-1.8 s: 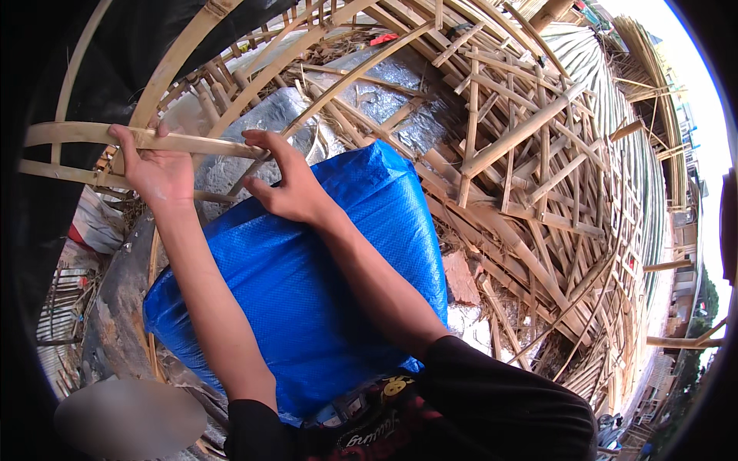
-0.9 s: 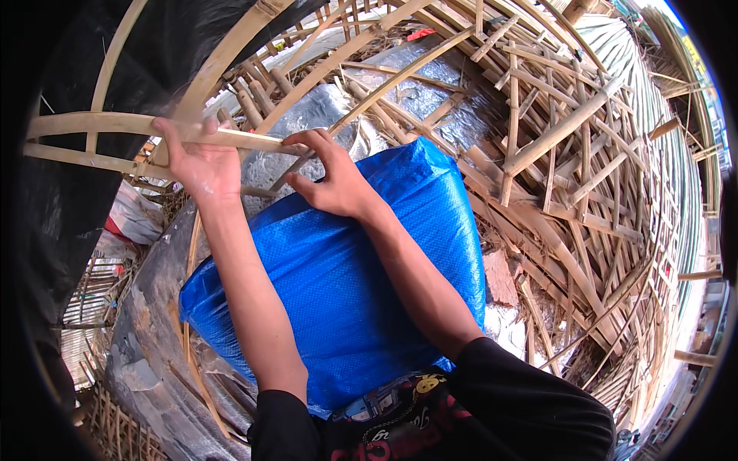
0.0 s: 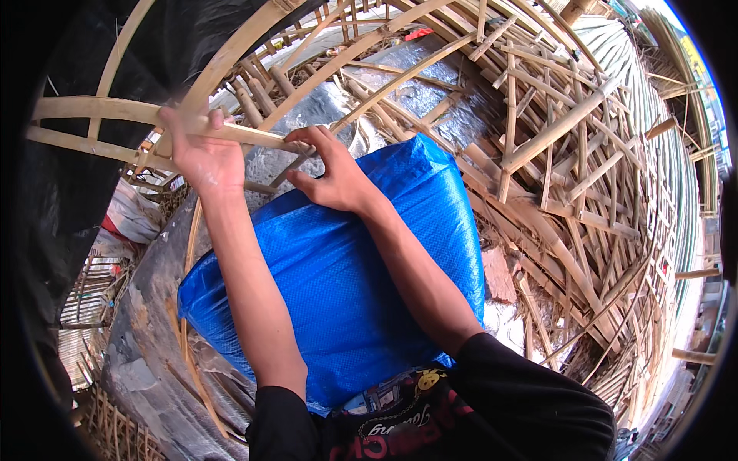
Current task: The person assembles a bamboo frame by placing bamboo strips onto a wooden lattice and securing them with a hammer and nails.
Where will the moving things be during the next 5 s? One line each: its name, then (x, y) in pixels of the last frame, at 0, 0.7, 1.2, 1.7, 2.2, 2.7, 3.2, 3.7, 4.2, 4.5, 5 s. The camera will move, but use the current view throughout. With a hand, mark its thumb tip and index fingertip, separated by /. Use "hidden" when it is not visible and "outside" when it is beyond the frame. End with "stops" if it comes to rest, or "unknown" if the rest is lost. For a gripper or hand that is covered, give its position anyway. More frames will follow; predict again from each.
bamboo lattice frame: (323, 75) (319, 74) (295, 107) (329, 37) (323, 23) (354, 48) (336, 56) (314, 59) (284, 66) (280, 74) (283, 89)
pale flat bamboo strip: (184, 122) (184, 124) (151, 104) (180, 17) (158, 27) (214, 41) (217, 28) (187, 79) (142, 118) (125, 153) (124, 164)
left hand: (159, 115)/(187, 103) (157, 116)/(187, 104) (159, 105)/(176, 100) (221, 89)/(225, 101) (200, 99)/(219, 113) (280, 99)/(262, 107) (272, 97)/(251, 113) (174, 127)/(141, 139) (166, 129)/(144, 148) (151, 136)/(141, 154) (140, 138)/(135, 155)
right hand: (295, 175)/(293, 140) (296, 178)/(292, 140) (318, 136)/(326, 119) (346, 115)/(371, 90) (368, 73)/(362, 69) (374, 91)/(373, 89) (380, 94)/(376, 89) (369, 97)/(364, 96) (364, 100)/(358, 101) (341, 115)/(335, 110) (251, 214)/(251, 196)

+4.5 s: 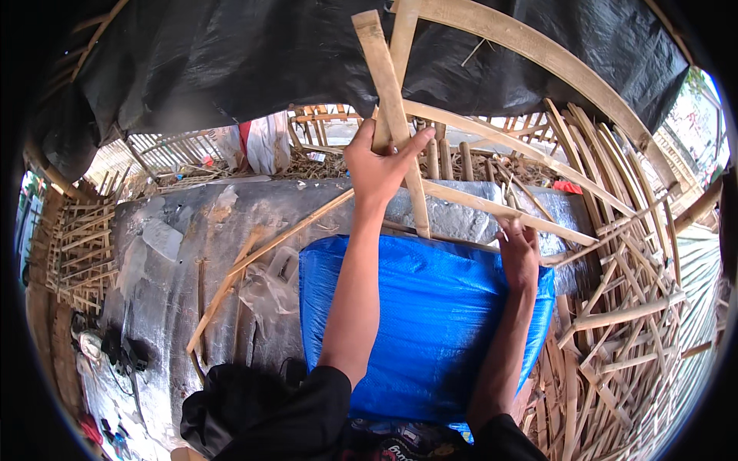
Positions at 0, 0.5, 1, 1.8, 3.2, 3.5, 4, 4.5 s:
bamboo lattice frame: (513, 173) (511, 184) (505, 179) (511, 176) (503, 86) (516, 49) (522, 118) (470, 130)
pale flat bamboo strip: (397, 121) (380, 123) (425, 106) (446, 111) (458, 143) (510, 104) (487, 188) (451, 191)
left hand: (428, 134)/(404, 133) (417, 126)/(398, 129) (394, 110)/(395, 136) (382, 119)/(390, 146) (200, 27)/(214, 51) (216, 59)/(245, 71) (271, 136)/(297, 139) (265, 142)/(280, 148)
right hand: (516, 221)/(512, 215) (423, 235)/(427, 225) (460, 219)/(457, 214) (493, 217)/(517, 219) (486, 155)/(529, 140) (558, 121)/(596, 95) (524, 197)/(555, 168) (582, 203)/(603, 219)

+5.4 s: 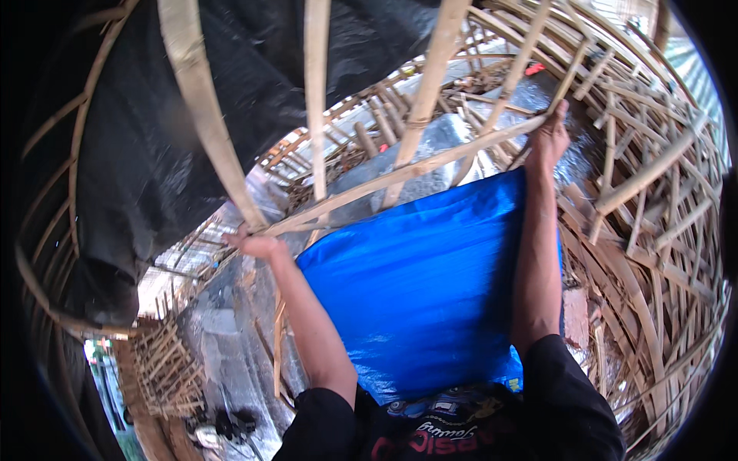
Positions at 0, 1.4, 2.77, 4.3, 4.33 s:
bamboo lattice frame: (381, 98) (381, 107) (374, 106) (383, 76) (381, 78)
pale flat bamboo strip: (409, 171) (397, 173) (393, 176) (391, 147) (391, 144)
left hand: (224, 239)/(246, 217) (233, 250)/(237, 231) (240, 242)/(250, 225) (249, 208)/(266, 202) (249, 207)/(267, 202)
right hand: (561, 103)/(535, 117) (519, 106)/(523, 96) (529, 105)/(514, 99) (519, 87)/(509, 85) (519, 87)/(510, 84)

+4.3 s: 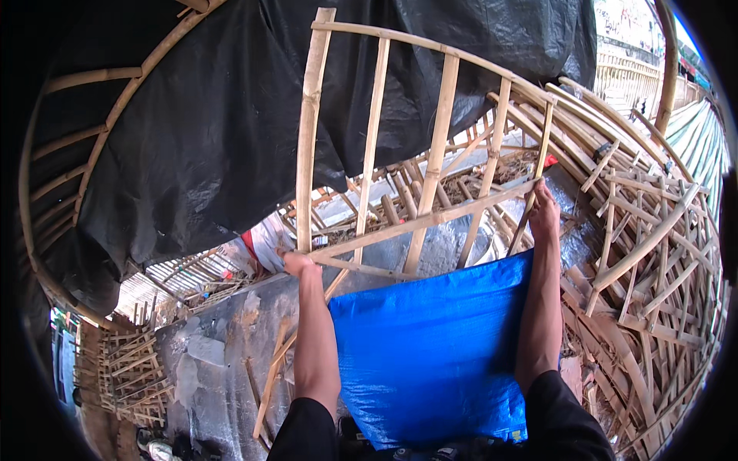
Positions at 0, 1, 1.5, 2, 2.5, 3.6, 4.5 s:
bamboo lattice frame: (429, 159) (421, 197) (428, 185) (437, 182) (445, 181) (453, 185) (454, 186)
pale flat bamboo strip: (427, 220) (422, 216) (427, 218) (422, 221) (429, 235) (434, 252) (434, 250)
left hand: (276, 248)/(292, 249) (275, 247)/(279, 245) (269, 250)/(281, 233) (261, 255)/(290, 236) (259, 232)/(299, 217) (264, 231)/(295, 218) (266, 230)/(299, 214)
right hand: (540, 182)/(532, 179) (544, 180)/(536, 176) (544, 186)/(534, 184) (545, 189)/(540, 188) (561, 195)/(551, 191) (560, 201)/(553, 196) (559, 204)/(557, 199)

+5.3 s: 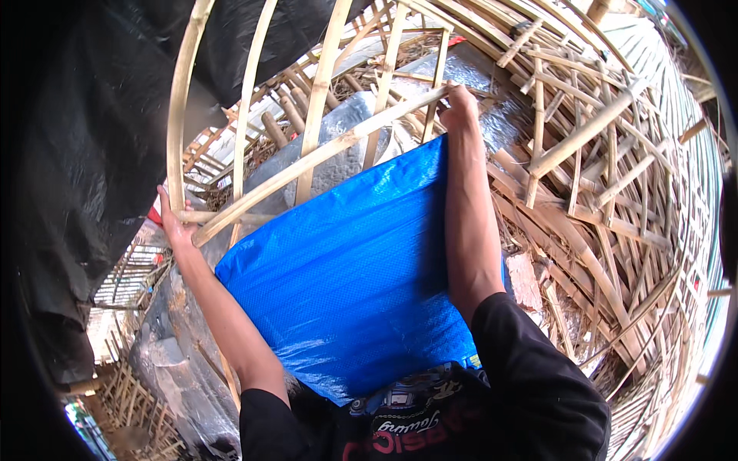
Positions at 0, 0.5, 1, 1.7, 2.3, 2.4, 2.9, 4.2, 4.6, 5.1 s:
bamboo lattice frame: (319, 98) (293, 110) (305, 106) (311, 88) (312, 112) (311, 105) (314, 130) (335, 116) (322, 127) (321, 123)
pale flat bamboo strip: (329, 150) (376, 111) (429, 84) (561, 283) stops
narrow darker bamboo strip: hidden (565, 327) (565, 327) (565, 327) (572, 340) (577, 346) (659, 255) (479, 95) (542, 50) (495, 107)
left hand: (157, 186)/(175, 189) (182, 213)/(171, 190) (187, 190)/(188, 186) (178, 186)/(180, 187) (190, 215)/(180, 188) (187, 216)/(179, 190) (198, 195)/(199, 212) (185, 176)/(191, 201) (186, 179)/(190, 204) (188, 181)/(192, 209)
right hand: (451, 78)/(445, 82) (454, 64)/(455, 65) (549, 110)/(539, 107) (565, 366)/(568, 369) (582, 365)/(579, 375) (590, 375)/(595, 380) (655, 325)/(646, 329) (505, 103)/(514, 101) (581, 106)/(575, 99) (507, 178)/(508, 186)

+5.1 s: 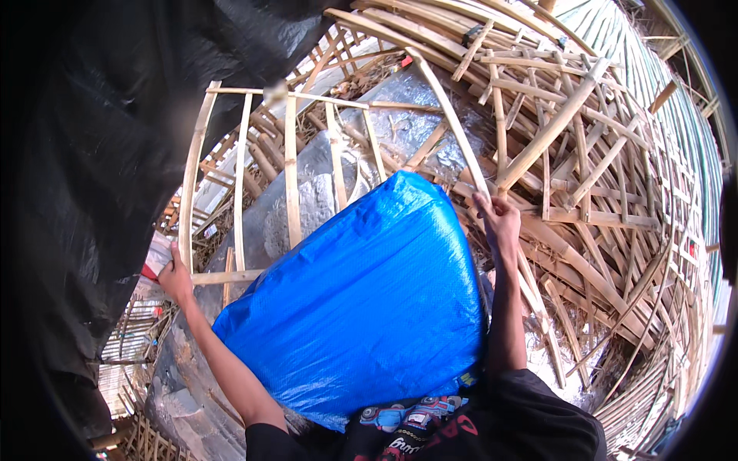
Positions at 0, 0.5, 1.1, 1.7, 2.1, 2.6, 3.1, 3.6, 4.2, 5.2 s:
bamboo lattice frame: (291, 167) (294, 164) (284, 166) (285, 167) (283, 174) (282, 174) (274, 191) (287, 187) (291, 179) (291, 179)
narrow darker bamboo strip: (455, 127) (470, 103) (584, 160) (561, 175) (561, 175) (561, 175) hidden hidden hidden hidden
long tan bamboo strip: hidden hidden hidden (417, 178) (430, 132) (338, 84) (249, 175) (286, 117) (322, 66) (332, 98)
orange-brown bamboo strip: (228, 277) (228, 277) (228, 277) (228, 277) (228, 277) (228, 277) (228, 277) (228, 277) (227, 337) (236, 390)
left hand: (174, 242)/(183, 267) (178, 240)/(187, 266) (160, 253)/(162, 269) (150, 252)/(156, 265) (157, 252)/(169, 274) (156, 255)/(174, 272) (147, 266)/(175, 260) (181, 269)/(202, 272) (232, 355)/(228, 354) (273, 407)/(266, 413)
right hand: (479, 196)/(481, 202) (508, 182)/(468, 210) (598, 209)/(613, 207) (458, 224)/(457, 213) (484, 213)/(479, 214) (385, 181)/(380, 147) (363, 160)/(355, 156) (393, 138)/(389, 126) (414, 117)/(409, 118) (416, 125)/(410, 119)

